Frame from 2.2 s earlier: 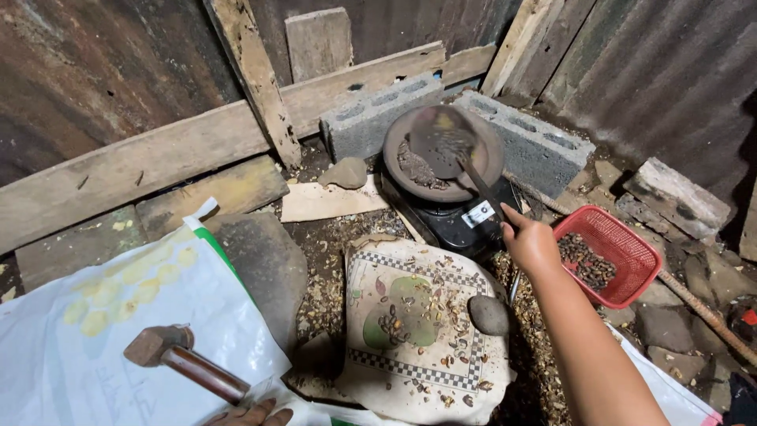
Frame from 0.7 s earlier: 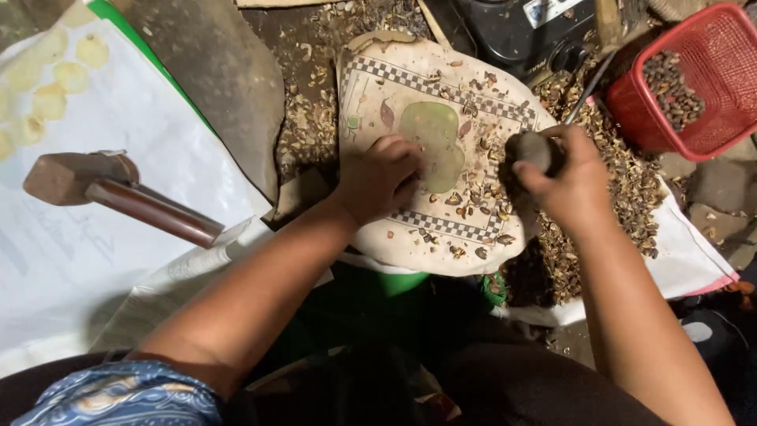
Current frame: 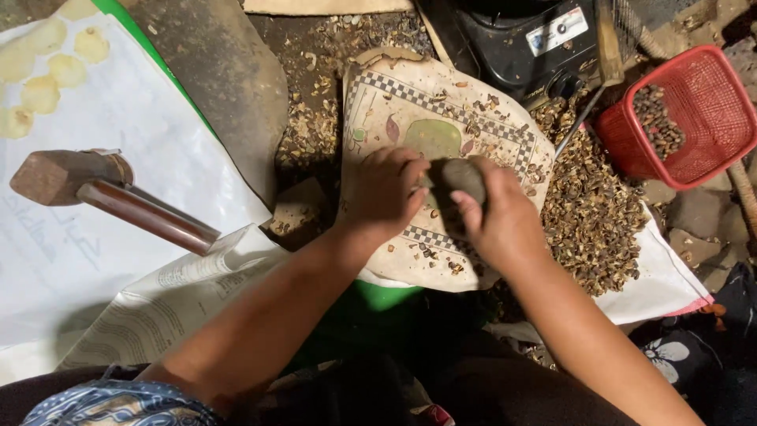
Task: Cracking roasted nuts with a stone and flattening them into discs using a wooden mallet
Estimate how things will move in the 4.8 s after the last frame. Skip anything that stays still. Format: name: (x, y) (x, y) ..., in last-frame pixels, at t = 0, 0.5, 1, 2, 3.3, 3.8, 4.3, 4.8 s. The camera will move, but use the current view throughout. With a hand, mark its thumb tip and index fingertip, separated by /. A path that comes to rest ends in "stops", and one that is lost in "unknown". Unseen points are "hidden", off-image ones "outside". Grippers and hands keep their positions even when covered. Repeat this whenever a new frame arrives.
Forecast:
round grey stone: (459, 181) (455, 170) (438, 170) (431, 167) (466, 168) (461, 163) (460, 150) (460, 164)
left hand: (423, 192)/(426, 167) (418, 174)/(420, 166) (415, 178)/(417, 165) (411, 170)/(410, 145) (435, 179)/(435, 164) (422, 165)/(426, 156) (419, 153)/(422, 143) (426, 174)/(424, 162)
right hand: (456, 190)/(474, 154) (451, 184)/(464, 156) (440, 190)/(450, 156) (429, 187)/(437, 150) (458, 179)/(474, 153) (464, 180)/(472, 142) (455, 164)/(469, 142) (454, 178)/(470, 149)

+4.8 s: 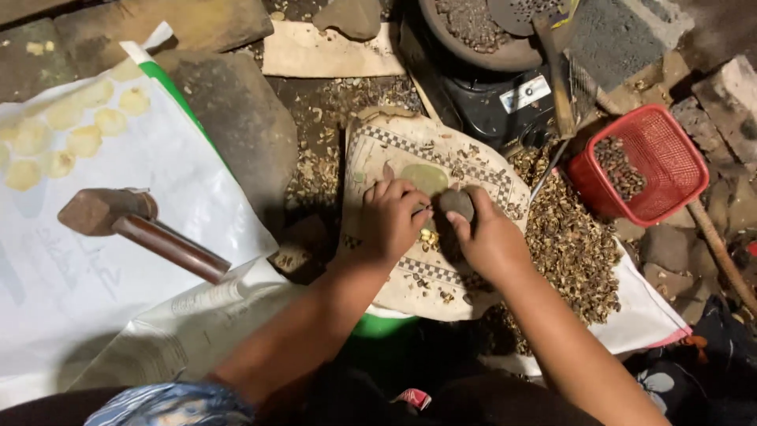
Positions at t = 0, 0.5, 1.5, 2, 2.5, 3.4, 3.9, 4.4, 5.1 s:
round grey stone: (457, 206) (453, 193) (440, 201) (429, 197) (436, 197) (438, 193) (430, 192) (421, 199) (439, 192)
left hand: (426, 214)/(425, 204) (412, 204)/(411, 198) (409, 206)/(410, 198) (408, 208)/(406, 197) (410, 208)/(408, 200) (404, 204)/(407, 195) (409, 210)/(403, 191) (403, 202)/(405, 201) (401, 198)/(406, 189)
right hand: (452, 218)/(465, 193) (445, 208)/(462, 188) (439, 216)/(452, 198) (430, 214)/(438, 183) (434, 213)/(446, 189) (435, 206)/(448, 186) (432, 207)/(443, 176) (425, 219)/(430, 192) (440, 205)/(450, 184)

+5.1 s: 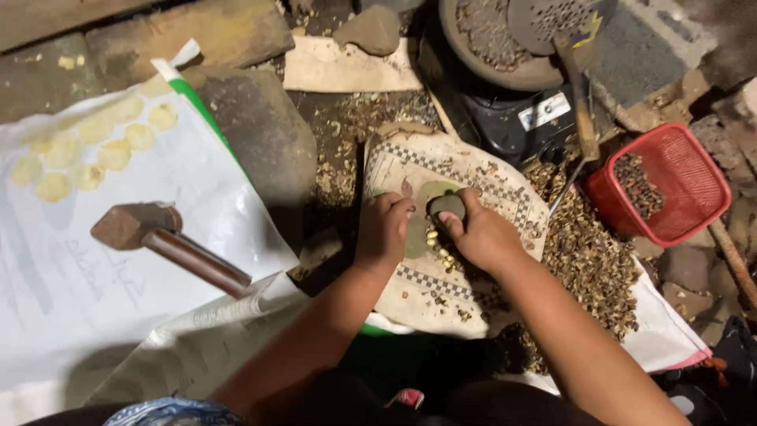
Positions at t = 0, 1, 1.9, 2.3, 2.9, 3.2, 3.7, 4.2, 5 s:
round grey stone: (446, 209) (445, 203) (438, 204) (429, 218) (437, 204) (424, 212) (468, 217) (439, 215) (489, 192)
left hand: (409, 214)/(414, 207) (405, 214)/(416, 212) (390, 233)/(394, 231) (412, 215)/(414, 192) (406, 224)/(417, 193) (410, 230)/(417, 212) (425, 223)/(422, 213) (423, 222)/(423, 208) (407, 200)/(405, 196)
right hand: (447, 222)/(457, 202) (442, 213)/(455, 195) (437, 217)/(449, 199) (432, 239)/(437, 211) (434, 218)/(449, 195) (425, 230)/(436, 208) (465, 229)/(481, 216) (450, 233)/(450, 202) (470, 240)/(476, 233)

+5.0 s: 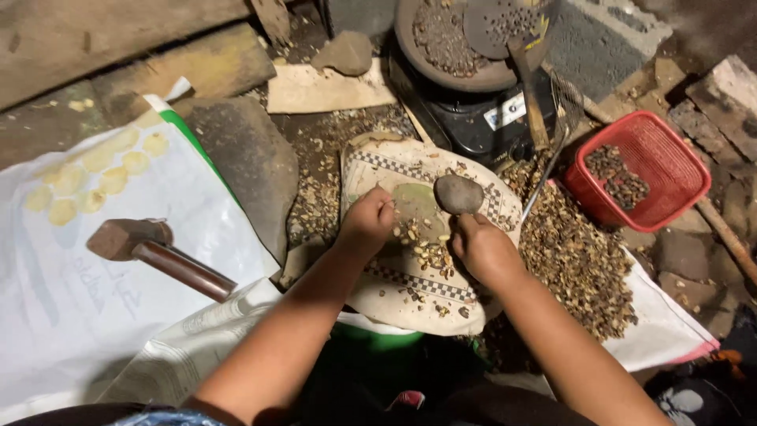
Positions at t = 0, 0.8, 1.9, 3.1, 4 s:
left hand: (392, 207)/(390, 204) (395, 270)/(399, 258) (381, 226)/(389, 215) (392, 220)/(399, 219) (432, 236)/(428, 226)
right hand: (458, 240)/(464, 232) (435, 243)/(437, 240) (417, 227)/(420, 224) (441, 222)/(432, 219) (437, 223)/(439, 245)

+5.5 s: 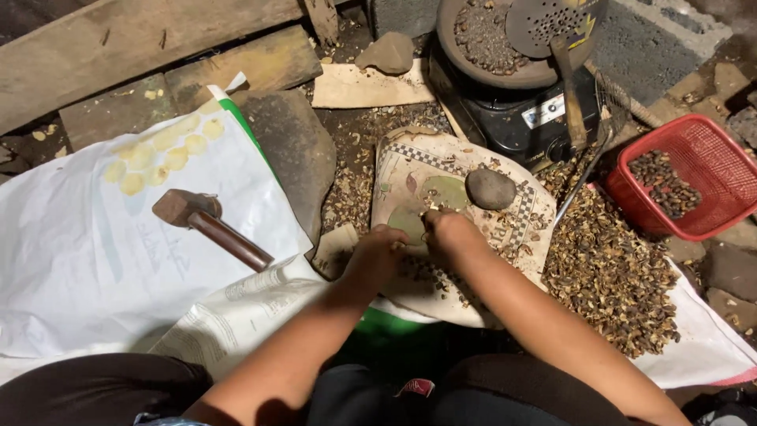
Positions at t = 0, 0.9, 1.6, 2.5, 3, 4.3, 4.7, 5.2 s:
wooden-handled mallet: (206, 224) (206, 224) (206, 224) (205, 212) (236, 114) (241, 147) (199, 107) (213, 119)
handful of roasted nuts: (399, 243) (429, 238) (435, 249) (176, 187) hidden hidden hidden hidden
left hand: (401, 251)/(409, 245) (427, 217)/(446, 212) (458, 239)/(459, 223) (171, 181)/(180, 175) (224, 157)/(220, 157) (222, 173)/(221, 165) (199, 176)/(194, 171) (205, 180)/(202, 180)
right hand: (428, 241)/(430, 232) (453, 239)/(446, 238) (450, 242)/(451, 237) (228, 232)/(240, 216) (253, 142)/(262, 129) (253, 164)/(273, 143) (209, 119)/(229, 119) (214, 131)/(247, 120)

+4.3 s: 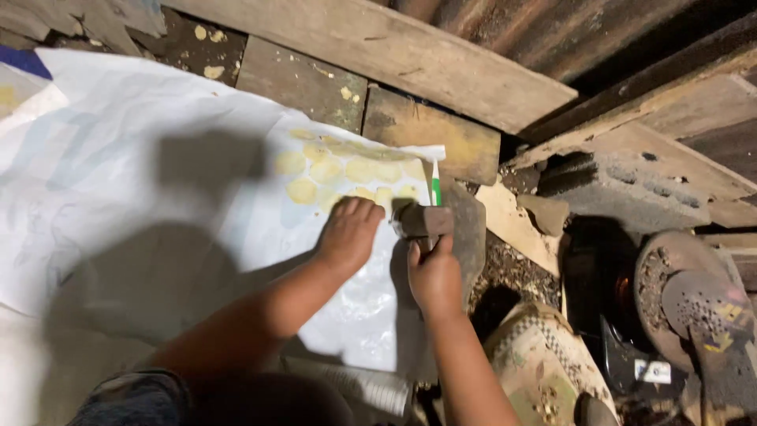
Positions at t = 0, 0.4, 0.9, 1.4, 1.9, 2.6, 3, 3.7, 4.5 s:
wooden-handled mallet: (427, 230) (458, 200) (450, 210) (501, 210) (430, 225) (418, 206) (402, 216) (391, 211) (390, 233)
left hand: (378, 224)/(381, 215) (369, 223)/(370, 216) (368, 227)/(365, 225) (365, 230)/(363, 228) (358, 219)/(354, 220) (335, 224)/(341, 216) (348, 224)/(346, 222) (324, 224)/(328, 212) (332, 224)/(323, 221)
right hand: (418, 246)/(445, 239) (447, 208)/(453, 213) (436, 216)/(457, 217) (473, 220)/(464, 247) (421, 223)/(430, 242) (405, 214)/(426, 221) (391, 227)/(408, 233) (384, 228)/(403, 227) (384, 246)/(396, 250)

